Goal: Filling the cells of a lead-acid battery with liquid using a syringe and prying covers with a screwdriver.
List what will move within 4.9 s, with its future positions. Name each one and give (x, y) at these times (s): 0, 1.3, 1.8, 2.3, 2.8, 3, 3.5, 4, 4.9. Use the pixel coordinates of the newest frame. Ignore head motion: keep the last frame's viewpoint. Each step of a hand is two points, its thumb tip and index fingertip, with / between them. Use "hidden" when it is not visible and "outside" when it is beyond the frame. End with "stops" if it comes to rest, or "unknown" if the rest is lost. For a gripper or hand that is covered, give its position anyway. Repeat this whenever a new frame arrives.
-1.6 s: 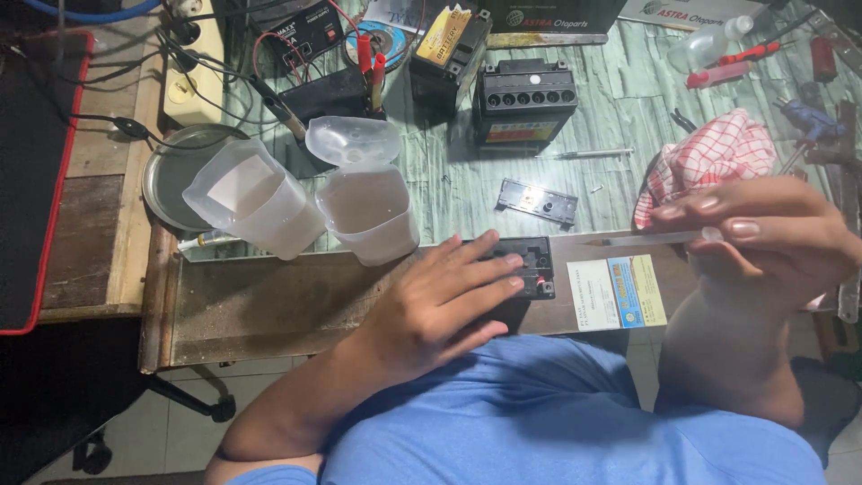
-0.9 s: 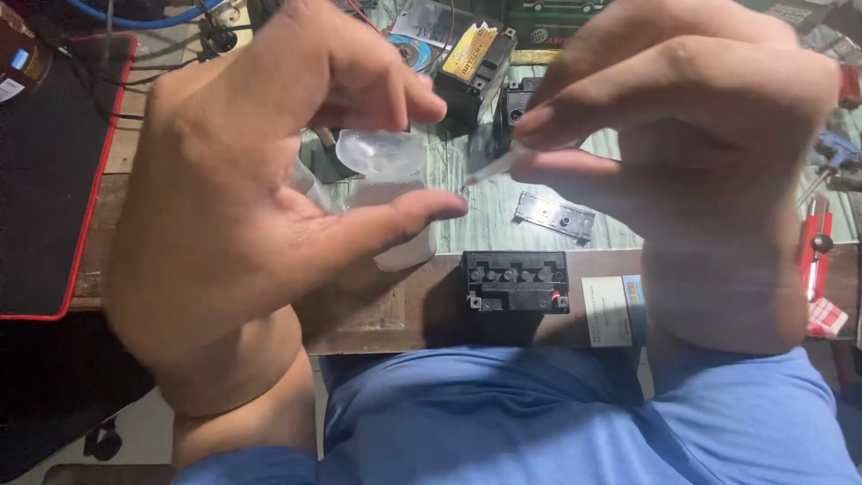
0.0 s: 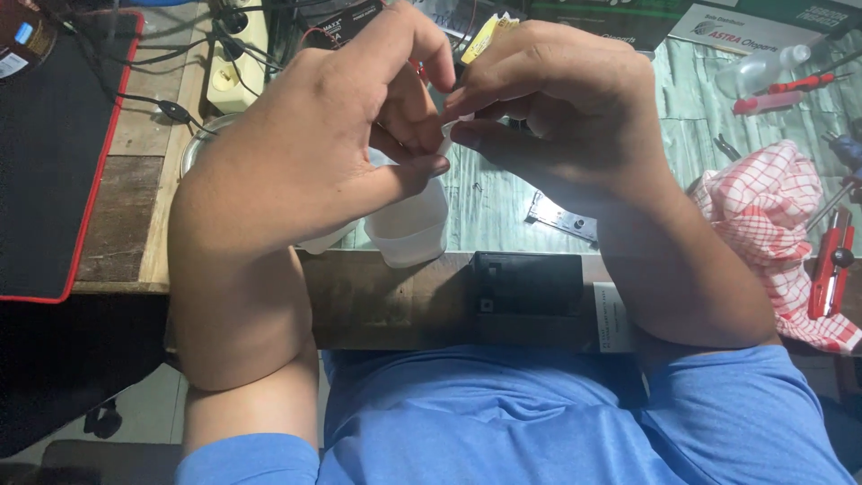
thin clear plastic syringe: (446, 137) (435, 133) (436, 129) (433, 135) (433, 133) (435, 134) (440, 146) (542, 140) (694, 242)
left hand: (430, 168)/(440, 93) (435, 173)/(440, 77) (410, 171)/(433, 79) (382, 161)/(388, 89) (382, 158)/(384, 99) (376, 152)/(384, 99) (371, 164)/(369, 120) (515, 377)/(522, 363) (524, 326)/(551, 284)
right hand: (443, 134)/(459, 111) (423, 167)/(466, 49) (432, 160)/(460, 62) (426, 160)/(457, 65) (428, 158)/(457, 61) (432, 155)/(448, 80) (440, 129)/(447, 114) (541, 122)/(601, 51) (752, 245)/(714, 264)

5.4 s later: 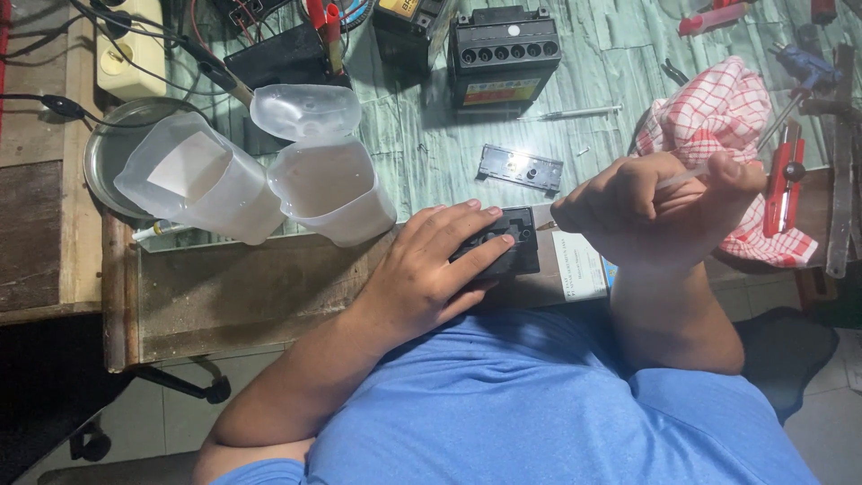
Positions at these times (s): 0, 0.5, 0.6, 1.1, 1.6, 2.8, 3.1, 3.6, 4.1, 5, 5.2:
thin clear plastic syringe: (657, 186) (642, 198) (641, 200) (625, 207) (618, 207) (366, 83) (295, 78) (315, 101) (315, 106) (308, 92) (301, 88)
left hand: (485, 291)/(506, 239) (485, 290)/(507, 239) (484, 290)/(507, 239) (481, 293)/(506, 238) (481, 293)/(507, 239) (294, 234)/(203, 119) (274, 136)/outside (331, 131)/(338, 19) (332, 110)/(333, 8) (311, 130)/(330, 4) (313, 133)/outside
right hand: (721, 160)/(651, 221) (695, 178)/(631, 220) (693, 182)/(633, 216) (644, 195)/(634, 196) (636, 193)/(626, 187) (363, 118)/(390, 70) (321, 105)/(334, 79) (312, 112)/(317, 78) (309, 71)/(321, 48) (315, 51)/outside (297, 116)/outside

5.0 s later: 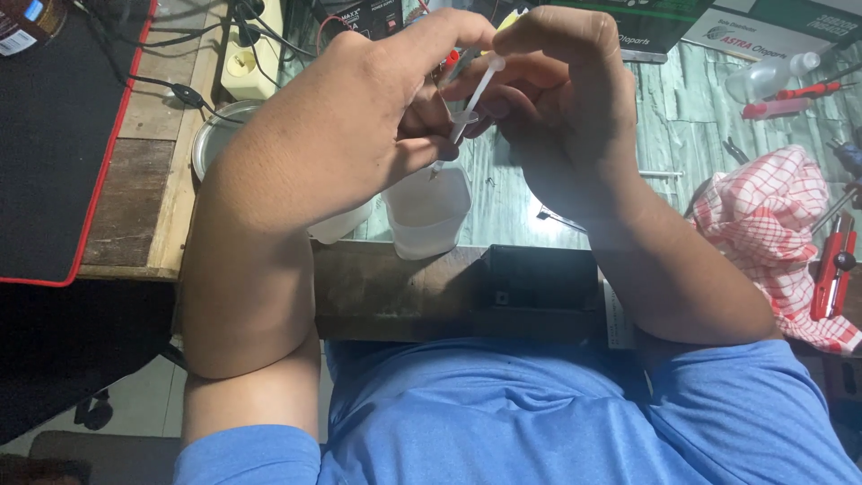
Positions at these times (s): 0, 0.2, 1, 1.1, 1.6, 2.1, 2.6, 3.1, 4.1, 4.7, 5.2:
thin clear plastic syringe: (462, 124) (458, 120) (452, 125) (451, 125) (456, 122) (457, 123) (580, 66) (764, 189) (683, 261) (670, 263) (672, 266)
left hand: (446, 154)/(500, 60) (451, 157)/(501, 43) (405, 132)/(464, 15) (410, 130)/(467, 11) (418, 136)/(464, 44) (407, 143)/(446, 66) (463, 216)/(440, 145) (536, 390)/(553, 388) (533, 326)/(576, 273) stops
right hand: (478, 94)/(512, 49) (441, 141)/(493, 42) (437, 151)/(488, 43) (437, 151)/(489, 42) (442, 148)/(495, 38) (445, 152)/(501, 42) (605, 55)/outside (760, 172)/outside (683, 261)/(771, 236) (666, 269)/(744, 244) (672, 271)/(743, 253)

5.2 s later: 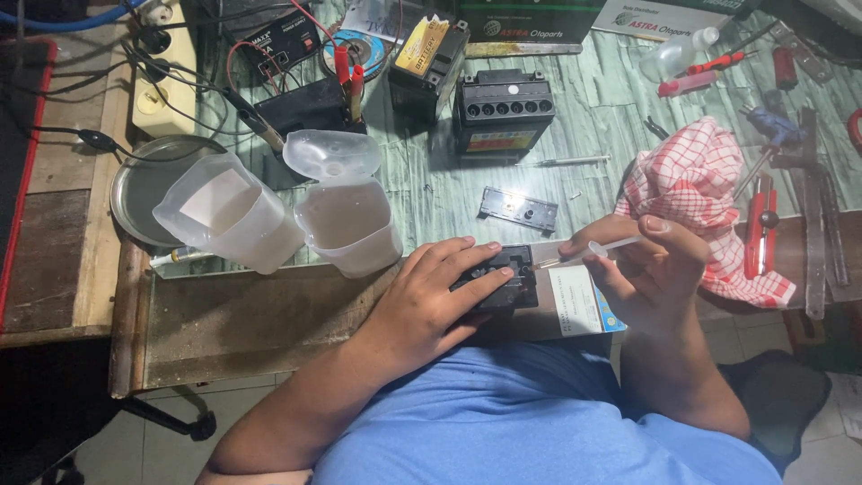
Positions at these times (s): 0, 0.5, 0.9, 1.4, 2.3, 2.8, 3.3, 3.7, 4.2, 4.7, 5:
thin clear plastic syringe: (587, 253) (588, 257) (588, 257) (583, 258) (578, 259) (608, 242) (498, 211) (386, 156) (372, 167) stops
left hand: (476, 329)/(506, 272) (475, 332)/(506, 272) (474, 330)/(506, 271) (474, 332)/(504, 272) (475, 331)/(505, 274) (460, 331)/(462, 294) (299, 297)/(237, 309) (324, 203)/(300, 148) (371, 201)/(373, 61) (372, 199)/(381, 23) (379, 203)/(383, 14)
right hand: (592, 257)/(642, 234) (590, 262)/(647, 237) (588, 261)/(644, 237) (592, 260)/(644, 238) (588, 256)/(601, 242) (621, 234)/(652, 220) (501, 211)/(514, 165) (380, 139)/(405, 90) (366, 169)/(374, 131) (352, 157)/(367, 134) (370, 142)/(399, 151)

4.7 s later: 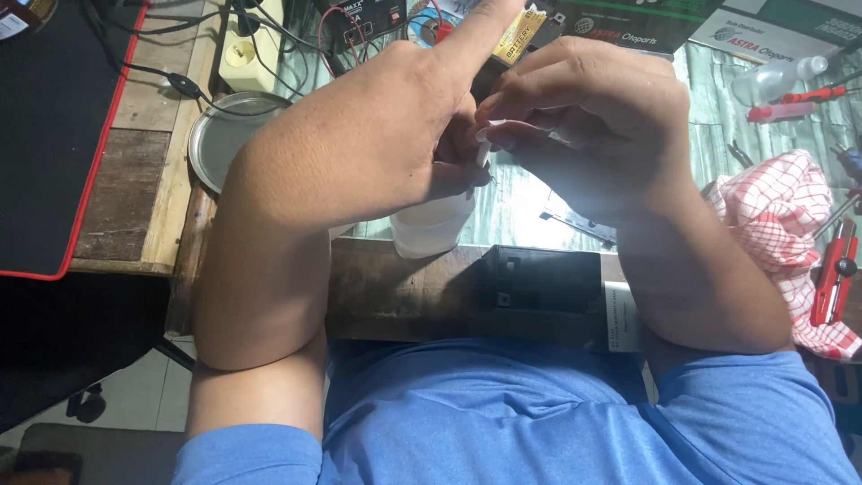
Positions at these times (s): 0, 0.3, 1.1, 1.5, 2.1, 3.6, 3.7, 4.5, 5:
thin clear plastic syringe: (482, 152) (486, 151) (500, 146) (497, 130) (487, 126) (488, 125) (501, 119) (725, 233) (702, 258)
left hand: (477, 179)/outside (482, 185)/outside (475, 178)/outside (502, 178)/(539, 6) (407, 171)/(482, 30) (423, 217)/(412, 156) (430, 230)/(405, 177) (534, 356)/(532, 332) (537, 324)/(581, 268)
right hand: (474, 133)/(497, 112) (505, 120)/(514, 134) (560, 100)/(600, 129) (482, 158)/(564, 36) (474, 140)/(521, 51) (477, 137)/(528, 49) (487, 129)/(556, 31) (712, 237)/(831, 201) (682, 261)/(788, 246)

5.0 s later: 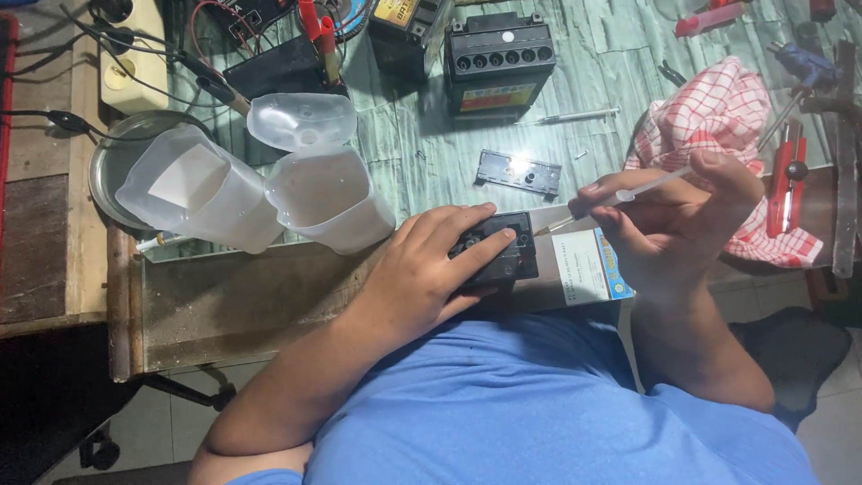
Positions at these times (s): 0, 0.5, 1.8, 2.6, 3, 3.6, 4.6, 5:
thin clear plastic syringe: (610, 201) (597, 212) (581, 219) (568, 224) (599, 214) (467, 172) (312, 122) (303, 122)
left hand: (482, 297)/(505, 233) (481, 299)/(503, 233) (482, 300)/(501, 235) (482, 300)/(502, 234) (485, 294)/(490, 246) (357, 316)/(331, 272) (330, 144)/(268, 99) (329, 153)/(274, 128)
right hand: (597, 207)/(685, 173) (590, 217)/(664, 181) (595, 217)/(639, 195) (585, 218)/(597, 208) (611, 209)/(650, 199) (507, 158)/(536, 126) (294, 88)/(290, 90) (287, 86)/(284, 77)

